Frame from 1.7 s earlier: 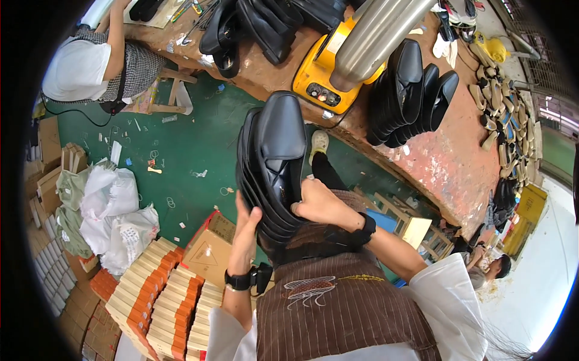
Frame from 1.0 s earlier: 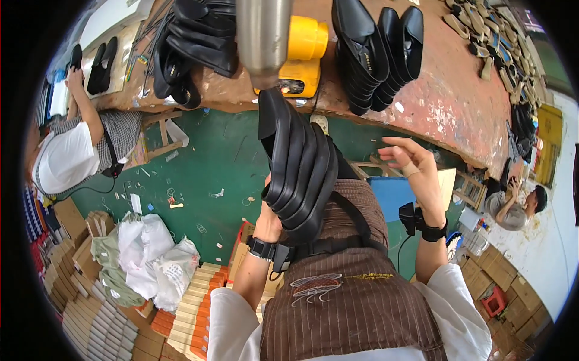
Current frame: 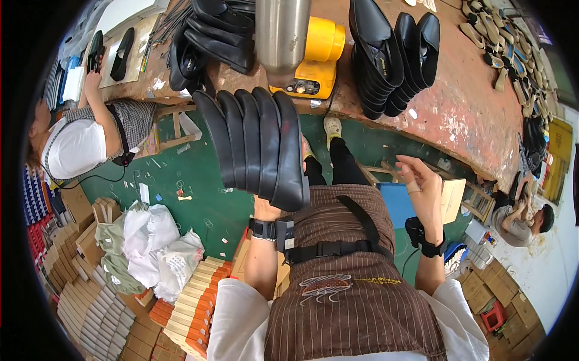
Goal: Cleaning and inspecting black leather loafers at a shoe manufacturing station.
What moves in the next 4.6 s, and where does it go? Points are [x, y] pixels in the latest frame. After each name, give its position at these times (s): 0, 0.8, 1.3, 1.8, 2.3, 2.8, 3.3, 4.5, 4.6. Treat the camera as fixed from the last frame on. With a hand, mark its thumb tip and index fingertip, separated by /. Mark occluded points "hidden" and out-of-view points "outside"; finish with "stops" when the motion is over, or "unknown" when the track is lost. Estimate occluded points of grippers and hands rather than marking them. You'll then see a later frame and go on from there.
stack of black loafers: [256, 144] [285, 174] [301, 173] [305, 159] [285, 158] [319, 165] [316, 162] [286, 152] [285, 151]
left hand: [283, 160]/[291, 136] [286, 206]/[268, 186] [267, 195]/[280, 189] [284, 175]/[303, 176] [269, 181]/[291, 177] [290, 200]/[288, 176] [292, 191]/[288, 176] [270, 171]/[290, 162] [263, 170]/[290, 159]
right hand: [406, 167]/[401, 159] [303, 208]/[303, 181] [325, 189]/[321, 158] [391, 177]/[388, 162] [398, 179]/[399, 165] [342, 185]/[343, 159] [343, 177]/[335, 163] [419, 167]/[403, 159] [422, 167]/[407, 157]

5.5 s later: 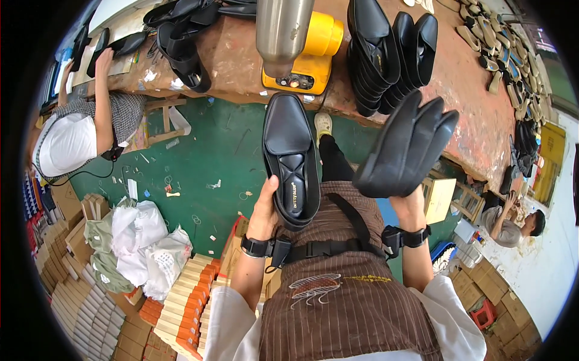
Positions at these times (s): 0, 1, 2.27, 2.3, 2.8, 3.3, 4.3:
stack of black loafers: [404, 149] [417, 137] [411, 168] [410, 169] [401, 155] [458, 118] [417, 86]
left hand: [278, 177]/[287, 161] [302, 194]/[286, 161] [235, 150]/[291, 133] [232, 150]/[286, 131] [342, 170]/[339, 127] [461, 170]/[414, 94] [450, 125]/[432, 107]
right hand: [409, 166]/[397, 155] [401, 169]/[406, 150] [417, 185]/[405, 172] [416, 186]/[405, 172] [396, 193]/[400, 170] [466, 167]/[473, 131] outside

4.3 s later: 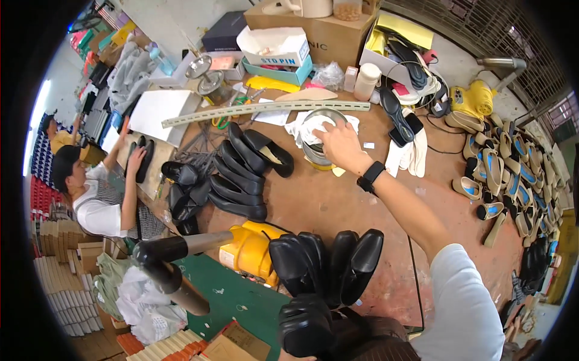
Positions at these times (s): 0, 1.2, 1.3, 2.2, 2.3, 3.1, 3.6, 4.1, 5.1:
stack of black loafers: [308, 325] [401, 271] stops
white cleaning cloth: [314, 129] [471, 273] [468, 266] [414, 265] [371, 297] [394, 309] [441, 282] [391, 291] [421, 294]
left hand: [317, 360]/[311, 343] [392, 287]/[382, 258] [396, 289]/[384, 259] [367, 255]/[375, 261] [367, 255]/[376, 262] [382, 261]/[376, 259] unknown
right hand: [330, 143]/[316, 132] [454, 272]/[460, 262] [451, 271]/[458, 260] [403, 272]/[405, 259] [372, 305]/[369, 297] [396, 315]/[392, 308] [426, 288]/[431, 277] [389, 298]/[386, 290] [417, 296]/[420, 285]

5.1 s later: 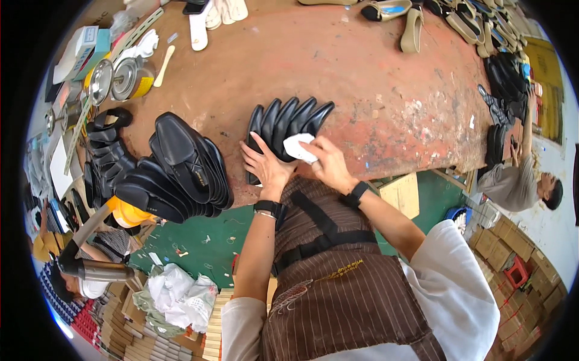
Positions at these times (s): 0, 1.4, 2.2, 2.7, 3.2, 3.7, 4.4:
stack of black loafers: [284, 131] [238, 184] [201, 188] [245, 185] [241, 147] [279, 148] [277, 148]
white cleaning cloth: [299, 147] [230, 160] [234, 188] [141, 198] [298, 219] [356, 110] [346, 113]
left hand: [299, 157]/[250, 130] [238, 204]/[253, 192] [242, 204]/[256, 188] [254, 227]/[265, 207] [256, 178]/[271, 169] [280, 171]/[267, 149] [284, 174]/[265, 153]
right hand: [323, 149]/[315, 133] [267, 163]/[236, 157] [281, 191]/[247, 188] [207, 181]/[144, 198] [320, 221]/[304, 208] [335, 147]/[327, 136] [346, 130]/[339, 118]

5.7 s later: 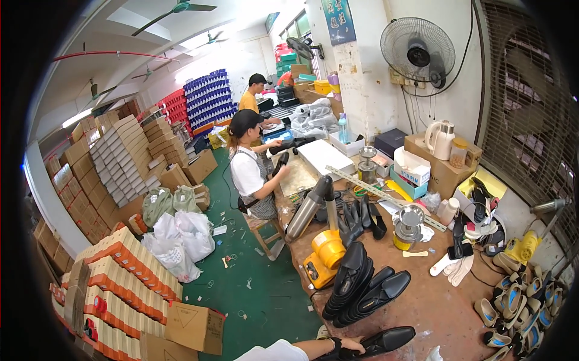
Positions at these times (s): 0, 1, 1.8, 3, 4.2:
stack of black loafers: [378, 343] [386, 337] [423, 264] stops
white cleaning cloth: [435, 355] outside outside [387, 218] hidden
left hand: [362, 352]/[363, 337] [365, 348]/[368, 345] [415, 279]/[409, 274] [284, 278]/[288, 273] [296, 291]/[291, 255]
right hand: outside/[438, 360] outside outside/[446, 360] [422, 210]/[432, 205] [362, 324]/[370, 324]

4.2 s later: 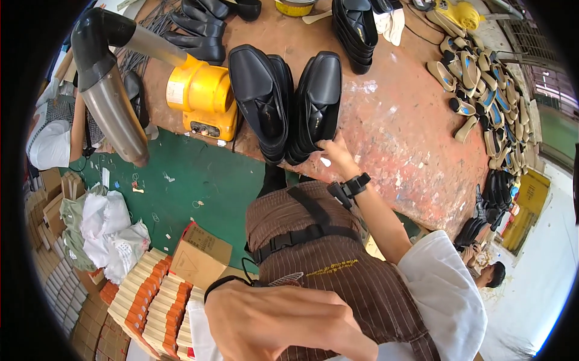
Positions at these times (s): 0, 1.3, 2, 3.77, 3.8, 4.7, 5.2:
stack of black loafers: [315, 106] [350, 151] [384, 196] [170, 195] [169, 195] [152, 208] [156, 203]
left hand: outside [318, 154]/[319, 158] [335, 247]/[289, 170] [133, 214]/[141, 191] [133, 215]/[140, 192] [142, 246]/[136, 213] [143, 214]/[167, 199]
right hand: [322, 140]/[327, 131] [348, 185]/[341, 172] [392, 230]/[380, 201] [192, 188]/[186, 186] [191, 187]/[186, 185] [166, 228]/[171, 213] [153, 251]/[158, 234]

